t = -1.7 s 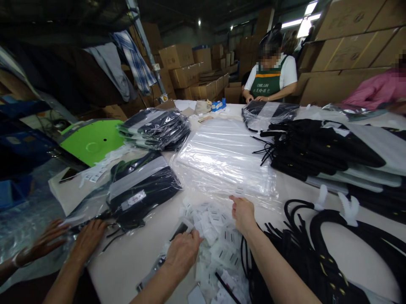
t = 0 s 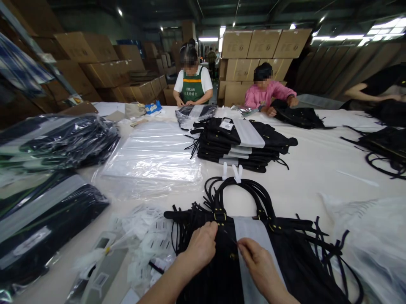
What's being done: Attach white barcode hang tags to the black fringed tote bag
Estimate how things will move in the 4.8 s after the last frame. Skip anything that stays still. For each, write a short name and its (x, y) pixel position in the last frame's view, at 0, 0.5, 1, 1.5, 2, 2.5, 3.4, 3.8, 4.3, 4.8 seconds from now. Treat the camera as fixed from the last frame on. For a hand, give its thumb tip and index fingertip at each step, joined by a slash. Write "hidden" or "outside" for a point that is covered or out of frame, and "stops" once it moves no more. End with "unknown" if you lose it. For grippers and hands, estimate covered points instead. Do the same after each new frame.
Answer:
left hand: (213, 242)/(217, 235) (217, 268)/(217, 266) (209, 216)/(217, 213) (213, 215)/(211, 222) (215, 220)/(213, 224) (220, 215)/(219, 218) (230, 225)/(235, 231) (230, 224)/(233, 233) (228, 225)/(234, 229) (224, 225)/(225, 233)
right hand: (239, 244)/(236, 249) (245, 239)/(241, 240) (230, 223)/(227, 227) (237, 221)/(231, 220) (253, 233)/(249, 229) (251, 229)/(249, 234) (238, 223)/(237, 221) (233, 223)/(231, 222) (236, 221)/(234, 221) (230, 223)/(228, 225)

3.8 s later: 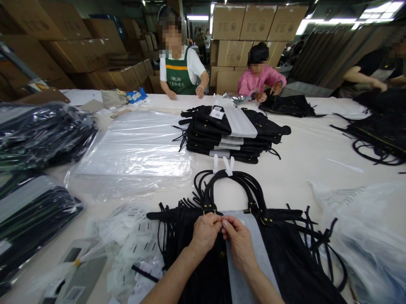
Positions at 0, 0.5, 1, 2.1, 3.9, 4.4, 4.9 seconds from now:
left hand: (220, 221)/(223, 230) (218, 223)/(224, 226) (213, 222)/(215, 230) (210, 225)/(215, 233) (210, 238)/(213, 220) unknown
right hand: (222, 220)/(221, 219) (225, 219)/(224, 219) (219, 221)/(217, 223) (216, 222)/(217, 229) (327, 267)/(309, 260) (327, 252)/(310, 238) (391, 287)/(366, 275)

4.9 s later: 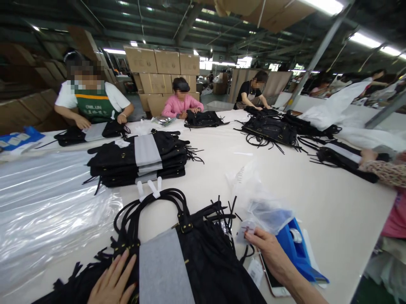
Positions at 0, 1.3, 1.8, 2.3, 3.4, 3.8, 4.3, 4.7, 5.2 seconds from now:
white barcode hang tag in clear sleeve: (246, 231) outside outside outside outside outside (139, 300) (149, 288) (150, 291)
right hand: (245, 233)/(239, 233) outside outside outside outside/(152, 302) (119, 294)/(119, 289) (118, 265)/(121, 268) (125, 253)/(130, 256) (132, 250)/(134, 256)

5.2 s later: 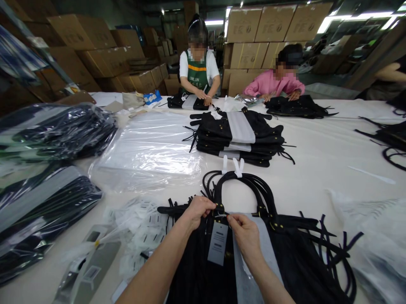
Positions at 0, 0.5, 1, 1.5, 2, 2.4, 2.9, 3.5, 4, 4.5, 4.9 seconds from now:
white barcode hang tag in clear sleeve: (248, 263) (254, 260) (252, 255) (230, 230) (218, 228) (218, 229) (218, 231) (217, 230) stops
left hand: (215, 206)/(214, 208) (214, 211)/(216, 208) (214, 213)/(216, 212) (207, 208)/(209, 209) (200, 205)/(202, 206) (198, 204)/(201, 206) (199, 210)/(201, 212) (202, 214)/(202, 214) (199, 210)/(200, 211) (200, 210)/(202, 206) (207, 205)/(205, 207)
right hand: (229, 214)/(226, 220) (227, 216)/(224, 219) (221, 214)/(218, 217) (227, 229)/(221, 217) (216, 214)/(211, 207) (211, 210)/(207, 212) (215, 211)/(210, 211) (216, 211)/(211, 209) (213, 211)/(208, 207) (209, 206)/(206, 208) (217, 214)/(217, 208)

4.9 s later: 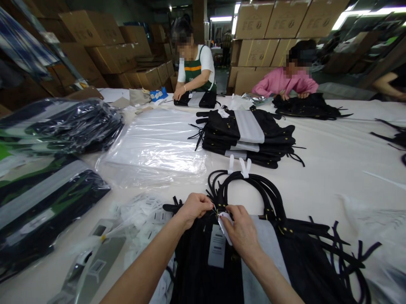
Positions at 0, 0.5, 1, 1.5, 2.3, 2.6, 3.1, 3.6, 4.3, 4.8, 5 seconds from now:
gray rectangular hang tag with black string: (217, 247) (217, 247) (217, 247) (217, 247) (213, 257) (215, 259) (220, 263) (220, 268) (219, 255) (224, 257) (222, 259)
white barcode hang tag in clear sleeve: (226, 228) (222, 231) (220, 233) (221, 233) (219, 231) (220, 231) (221, 231) (221, 236) (211, 265) (200, 238) (198, 243)
left hand: (215, 205)/(212, 207) (213, 208)/(210, 207) (214, 230)/(208, 229) (219, 242)/(216, 236) (234, 265)/(225, 237) (231, 261)/(226, 235) (219, 234)/(228, 238) (219, 231)/(223, 235) (201, 272)/(207, 262) (195, 245)/(202, 240) (194, 248)/(201, 242)
right hand: (224, 215)/(223, 209) (223, 224)/(225, 212) (222, 231)/(227, 233) (225, 231)/(230, 236) (224, 229)/(225, 237) (227, 228)/(222, 237) (226, 234)/(222, 243) (237, 233)/(229, 232) (215, 251)/(217, 249) (231, 245)/(229, 234) (225, 224)/(219, 222)

